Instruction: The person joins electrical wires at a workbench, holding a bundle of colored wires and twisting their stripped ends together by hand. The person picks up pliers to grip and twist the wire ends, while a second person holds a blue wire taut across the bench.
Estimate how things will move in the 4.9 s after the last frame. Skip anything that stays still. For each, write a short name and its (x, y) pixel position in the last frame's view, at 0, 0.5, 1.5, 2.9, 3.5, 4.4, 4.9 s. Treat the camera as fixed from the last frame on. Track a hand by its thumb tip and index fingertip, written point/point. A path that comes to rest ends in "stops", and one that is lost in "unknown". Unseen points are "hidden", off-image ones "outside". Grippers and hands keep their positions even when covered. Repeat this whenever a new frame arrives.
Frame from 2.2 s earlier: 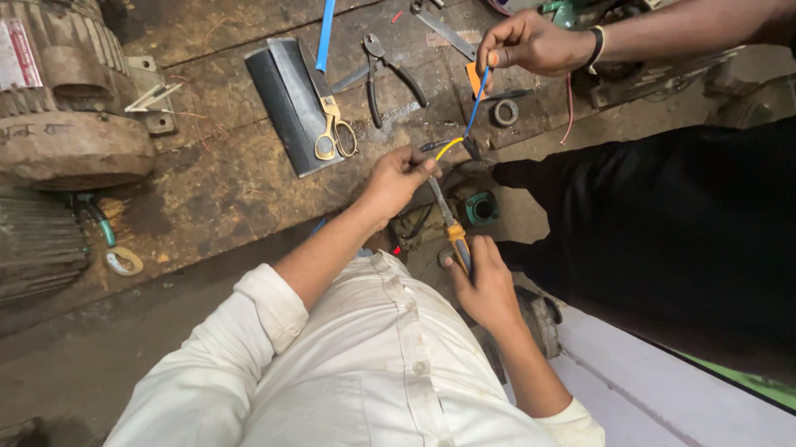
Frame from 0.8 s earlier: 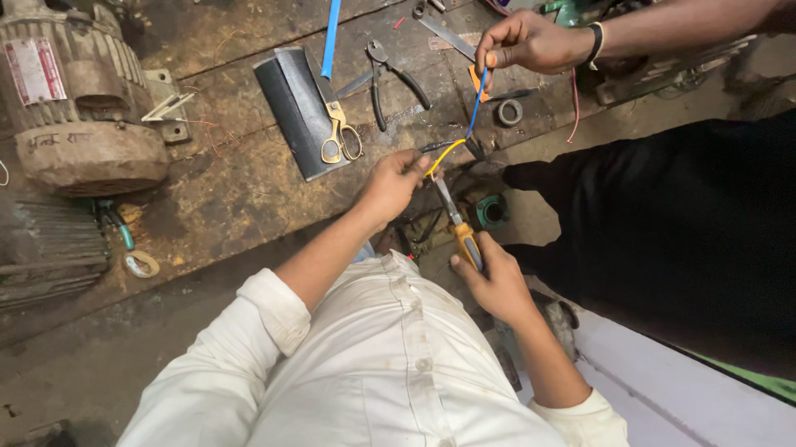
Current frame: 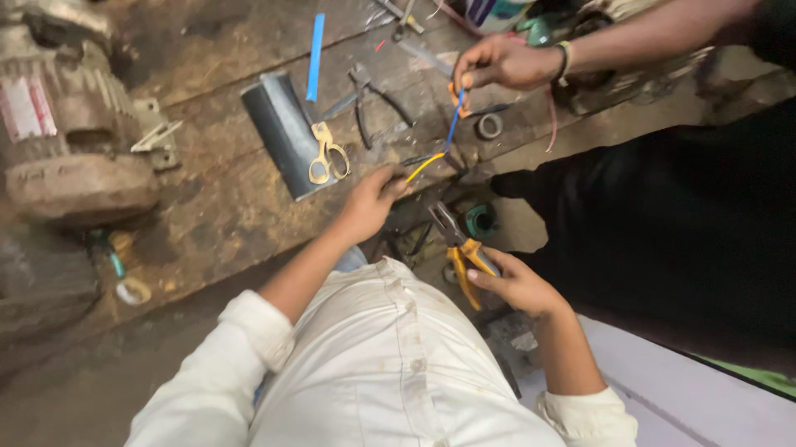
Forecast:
yellow-handled pliers: (461, 251) (515, 121) stops
bundle of colored wires: (428, 161) (419, 158) (408, 144) (413, 147) (422, 147) (433, 149) (420, 152)
left hand: (408, 184)/(409, 176) (395, 176)/(397, 175) (386, 157)/(395, 159) (398, 160)/(406, 164) (403, 158)/(403, 156) (415, 158)/(413, 172) (407, 158)/(398, 173)
right hand: (470, 268)/(462, 254) (510, 136)/(534, 123) (416, 132)/(396, 122) (423, 137)/(403, 135) (429, 142)/(408, 139) (433, 143)/(411, 142) (453, 153)/(447, 173)

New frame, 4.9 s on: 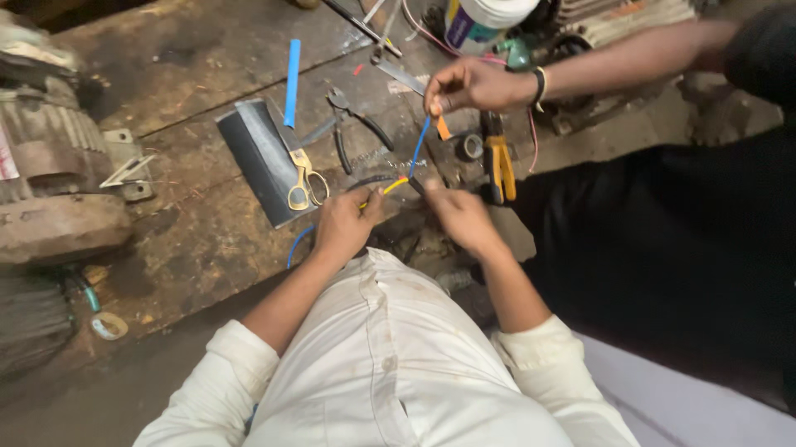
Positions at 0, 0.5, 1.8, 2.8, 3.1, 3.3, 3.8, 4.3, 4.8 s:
bundle of colored wires: (397, 184) (382, 195) (390, 205) (393, 201) (387, 207) (389, 211) (371, 226) (393, 209) (396, 205)
black electrical tape roll: (470, 147) (481, 161) (382, 231) (387, 221) (369, 198) (369, 209) (370, 207) (368, 209) (381, 207)
left hand: (384, 192)/(375, 205) (356, 222)/(347, 202) (367, 230)/(361, 210) (364, 225)/(359, 215) (373, 218)/(361, 216) (370, 224)/(362, 223) (373, 234)/(363, 223) (376, 221)/(369, 226) (370, 228)/(366, 214)
right hand: (431, 183)/(426, 201) (476, 167)/(479, 160) (383, 237)/(389, 230) (402, 235)/(391, 221) (385, 220)/(391, 192) (389, 231)/(391, 199) (376, 212)/(373, 186) (393, 234)/(398, 215) (393, 220)/(392, 200)

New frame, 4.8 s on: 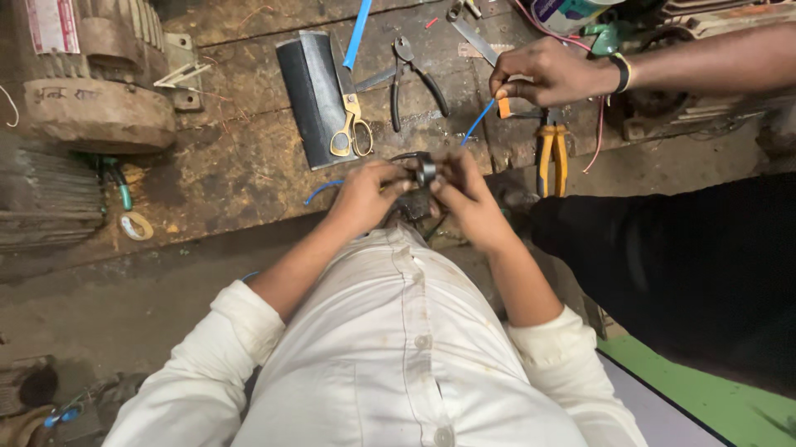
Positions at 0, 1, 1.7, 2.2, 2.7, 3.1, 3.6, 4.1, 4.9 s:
black electrical tape roll: (424, 169) (412, 165) (413, 153) (419, 185) (434, 189) (451, 196) (529, 143) (511, 146) (511, 146)
left hand: (409, 187)/(408, 173) (413, 175)/(403, 171) (411, 181)/(403, 168) (411, 175)/(404, 162) (425, 168)/(413, 165) (417, 174)/(424, 164) (434, 189)/(418, 173) (416, 172)/(414, 170) (420, 177)/(418, 193)
right hand: (435, 183)/(439, 162) (423, 190)/(436, 178) (436, 178)/(444, 161) (427, 186)/(423, 180) (435, 193)/(433, 180) (462, 186)/(441, 179) (511, 148)/(526, 129) (438, 194)/(439, 172) (439, 188)/(431, 171)

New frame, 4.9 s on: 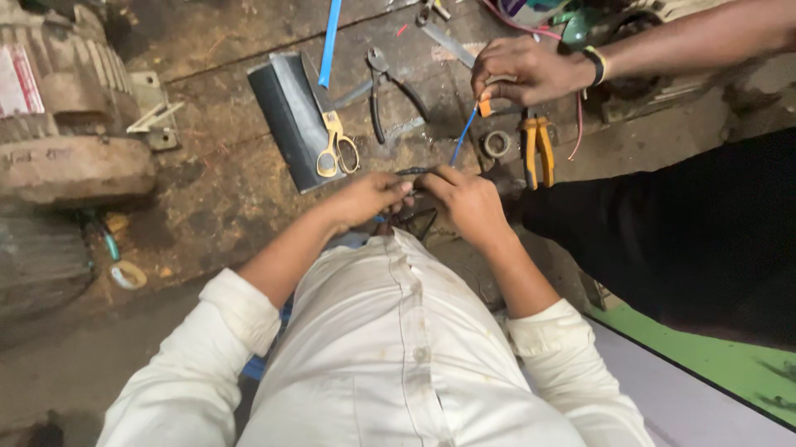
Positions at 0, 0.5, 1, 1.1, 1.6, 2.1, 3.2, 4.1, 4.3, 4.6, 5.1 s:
bundle of colored wires: (422, 173) (419, 172) (388, 191) (386, 193) (378, 183) (408, 173) (412, 170) (411, 172) (412, 176) (412, 180) (418, 184)
dark gray rubber tape strip: (353, 92) (353, 92) (353, 92) (343, 100) (375, 120) (438, 215) (402, 228) (431, 239) (438, 242) (414, 250) (411, 251)
left hand: (411, 188)/(411, 204) (411, 195)/(402, 187) (373, 205)/(373, 177) (371, 210)/(373, 185) (362, 213)/(366, 204) (383, 231)/(385, 219) (388, 224)/(386, 216) (378, 229)/(377, 214) (390, 240)/(391, 222) (394, 248)/(394, 231) (387, 237)/(386, 228)
right hand: (434, 199)/(423, 183) (430, 192)/(427, 179) (370, 128)/(367, 114) (345, 99)/(333, 80) (344, 81)/(349, 66) (439, 204)/(461, 187) (389, 226)/(396, 213) (456, 247)/(456, 250) (439, 249)/(438, 250) (405, 248)/(405, 250) (412, 264)/(415, 261)

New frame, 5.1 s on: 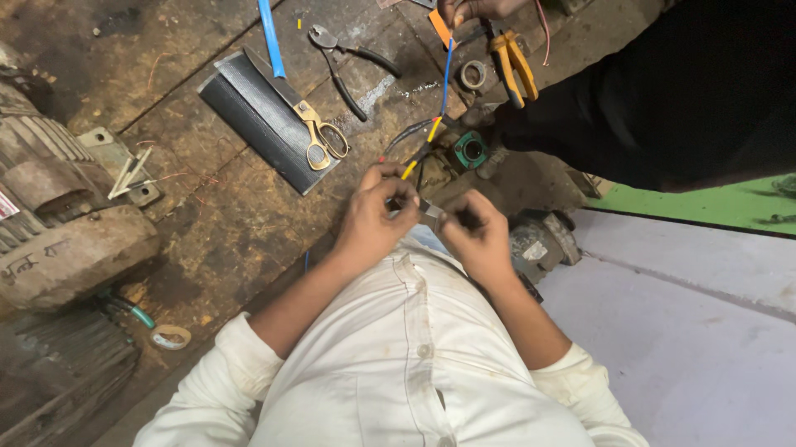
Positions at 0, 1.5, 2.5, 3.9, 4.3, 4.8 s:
bundle of colored wires: (427, 143) (465, 132) (444, 138) (440, 159) (437, 159) (444, 145)
dark gray rubber tape strip: (432, 211) (486, 151) (435, 154) (406, 122) (397, 144) (450, 170)
left hand: (415, 206)/(410, 198) (436, 167)/(423, 162) (426, 172)/(414, 159) (431, 174)/(424, 161) (437, 178)/(431, 161) (435, 182)/(431, 171)
right hand: (446, 223)/(447, 219) (500, 135)/(489, 132) (430, 168)/(432, 171) (430, 147)/(430, 134) (430, 149)/(430, 137) (453, 176)/(444, 170)

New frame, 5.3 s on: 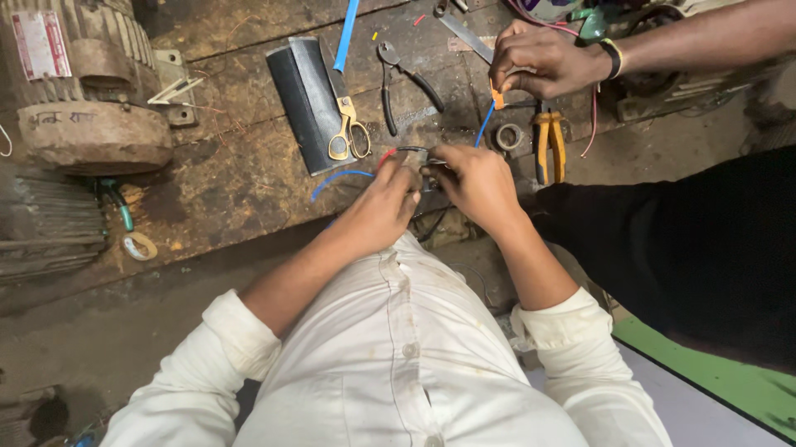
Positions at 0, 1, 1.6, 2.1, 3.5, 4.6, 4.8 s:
bundle of colored wires: (429, 168) (438, 174) (440, 170) (422, 170) (437, 180) (445, 176) (442, 174)
dark gray rubber tape strip: (414, 161) (424, 180) (421, 225) (429, 164) (406, 196) (421, 196) (418, 196)
left hand: (416, 196)/(415, 179) (416, 202)/(424, 194) (415, 199)/(420, 191) (410, 199)/(407, 185) (402, 199)/(402, 184) (417, 201)/(426, 197) (413, 198)/(415, 183)
right hand: (432, 173)/(436, 158) (438, 204)/(425, 190) (435, 208)/(421, 194) (431, 175)/(435, 154) (423, 211)/(411, 200) (431, 209)/(424, 204) (434, 202)/(426, 187)

